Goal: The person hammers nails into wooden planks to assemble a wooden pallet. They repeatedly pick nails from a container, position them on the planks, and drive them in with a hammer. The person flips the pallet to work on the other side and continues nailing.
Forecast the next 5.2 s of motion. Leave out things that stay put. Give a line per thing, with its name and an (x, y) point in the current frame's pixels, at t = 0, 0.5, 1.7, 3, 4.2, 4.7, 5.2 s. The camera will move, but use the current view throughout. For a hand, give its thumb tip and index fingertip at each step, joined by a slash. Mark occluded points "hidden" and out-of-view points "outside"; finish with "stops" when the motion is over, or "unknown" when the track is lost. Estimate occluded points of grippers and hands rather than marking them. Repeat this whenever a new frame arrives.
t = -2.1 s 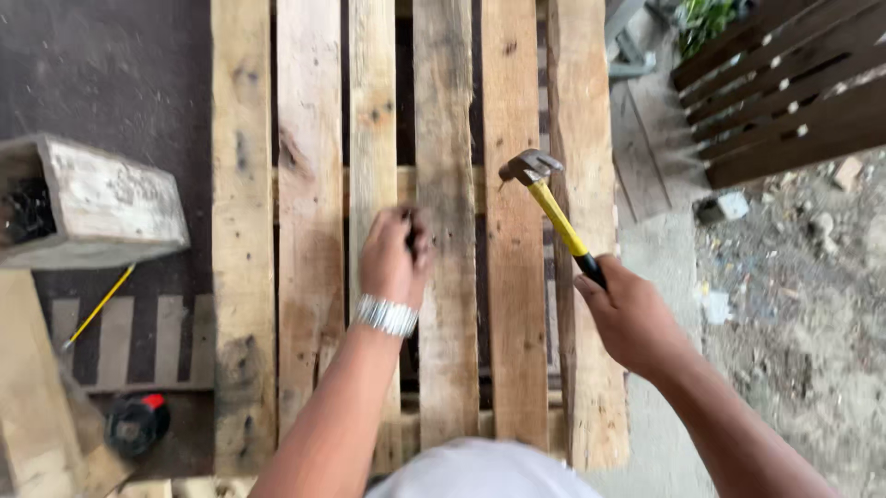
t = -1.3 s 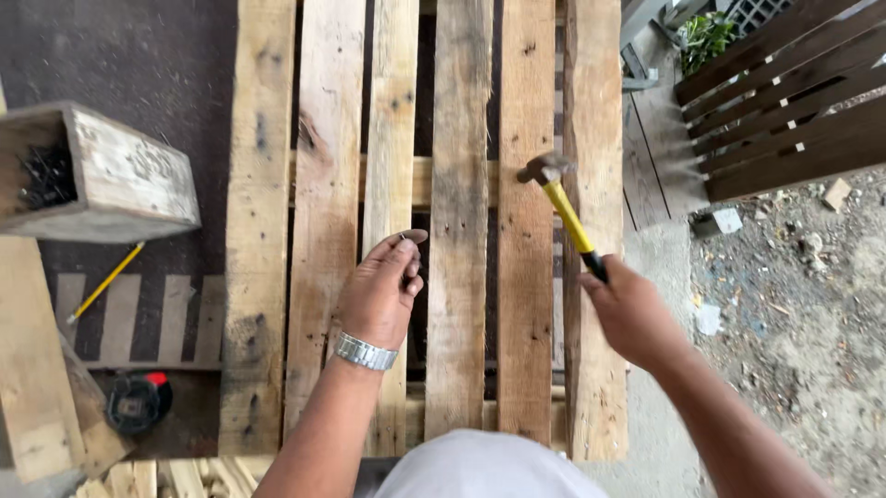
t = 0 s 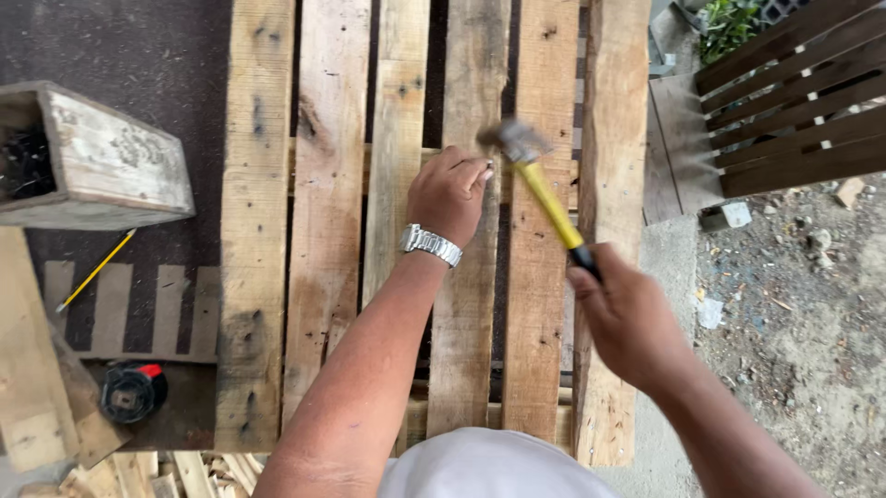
yellow-handled claw hammer: (548, 202) (638, 152) (537, 231) (561, 202) (845, 270) (530, 224) (503, 227)
small bunch of dark nails: hidden hidden (402, 230) hidden hidden hidden (333, 293)
dark metal nail: hidden hidden (399, 207) (464, 165) (455, 176) (455, 176) hidden
left hand: (484, 174)/(483, 174) (462, 214)/(434, 173) (402, 215)/(405, 196) (466, 169)/(460, 164) (437, 265)/(397, 253) (438, 262)/(399, 245) (334, 303)/(322, 275)
right hand: (577, 276)/(586, 294) (632, 246)/(619, 254) (559, 287)/(564, 294) (541, 278)/(542, 289) (694, 280)/(657, 284) (513, 277)/(514, 282) (517, 292)/(531, 306)

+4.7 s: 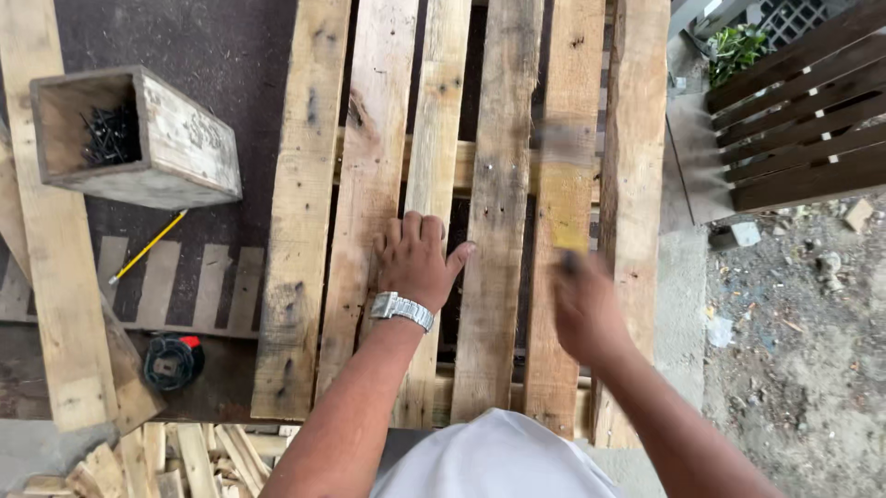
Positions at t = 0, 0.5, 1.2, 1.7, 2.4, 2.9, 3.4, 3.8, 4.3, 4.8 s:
yellow-handled claw hammer: (565, 205) (534, 214) (513, 265) (508, 280) (484, 210) (502, 172) (547, 152) (574, 100) (622, 257) (522, 184)
dark metal nail: hidden hidden (395, 195) (450, 166) (451, 168) (451, 164) hidden hidden hidden hidden
left hand: (470, 248)/(434, 230) (372, 282)/(362, 255) (397, 204)/(402, 184) (451, 168)/(455, 159) (456, 169)/(453, 164) (457, 165)/(453, 161) (411, 216)/(402, 157) (410, 216)/(401, 158) (118, 120)/(121, 119) (147, 160)/(149, 145)
right hand: (548, 253)/(547, 261) (547, 274)/(559, 290) (507, 328)/(505, 346) (499, 336)/(502, 357) (491, 279)/(494, 295) (509, 247)/(513, 268) (530, 247)/(540, 274) (535, 216)/(537, 235) (550, 244)/(529, 246) (501, 234)/(506, 250)

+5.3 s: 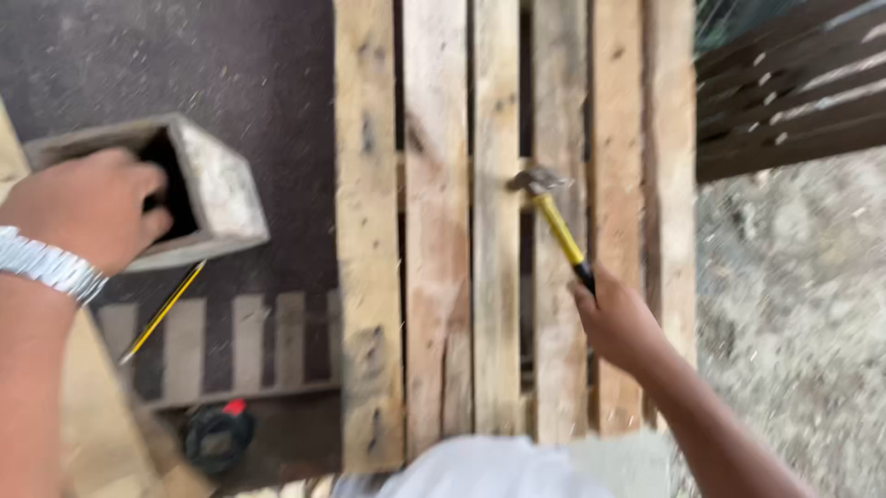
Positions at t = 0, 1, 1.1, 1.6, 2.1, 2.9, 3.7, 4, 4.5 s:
yellow-handled claw hammer: (559, 228) (550, 256) (552, 252) (543, 226) (541, 214) (539, 228) (527, 235) (782, 290) (627, 211)
dark metal nail: hidden hidden hidden hidden hidden hidden (148, 190) outside (233, 156)
left hand: (158, 213)/(151, 192) (491, 178)/(492, 174) (489, 175)/(490, 173) (482, 178)/(482, 178) (333, 157)/(358, 132) (159, 215)/(143, 189) (136, 188)/(123, 183) outside/(12, 156) (200, 153)/(215, 176)
right hand: (577, 283)/(588, 289) (560, 311)/(568, 325) (563, 308)/(572, 326) (556, 283)/(563, 299) (572, 283)/(571, 291) (572, 270)/(567, 279) (568, 273)/(565, 294) (617, 281)/(607, 286) (600, 276)/(596, 283)

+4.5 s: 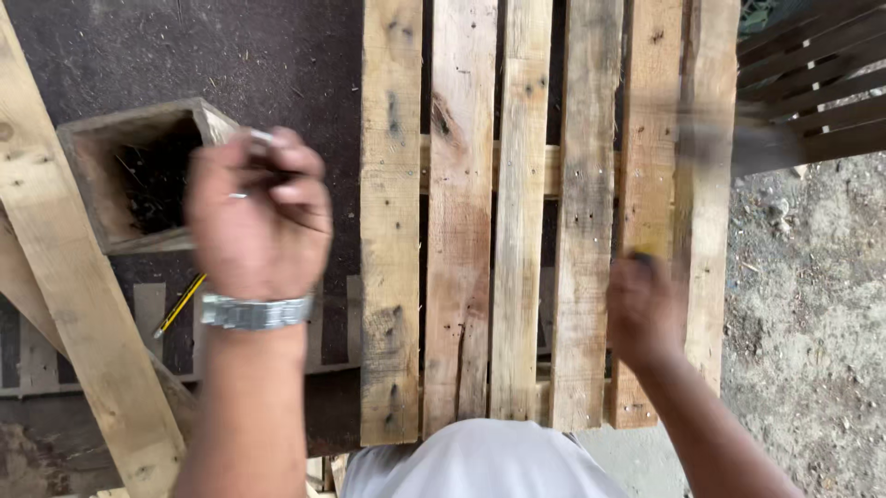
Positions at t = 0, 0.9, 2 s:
yellow-handled claw hammer: (653, 201) (677, 226) (787, 240)
dark metal nail: (260, 138) (417, 171) (484, 151)
left hand: (229, 135)/(243, 158) (421, 173)/(420, 163) (418, 152)/(418, 133)
right hand: (622, 266)/(617, 273) (641, 263)/(628, 272) (641, 261)/(620, 267)

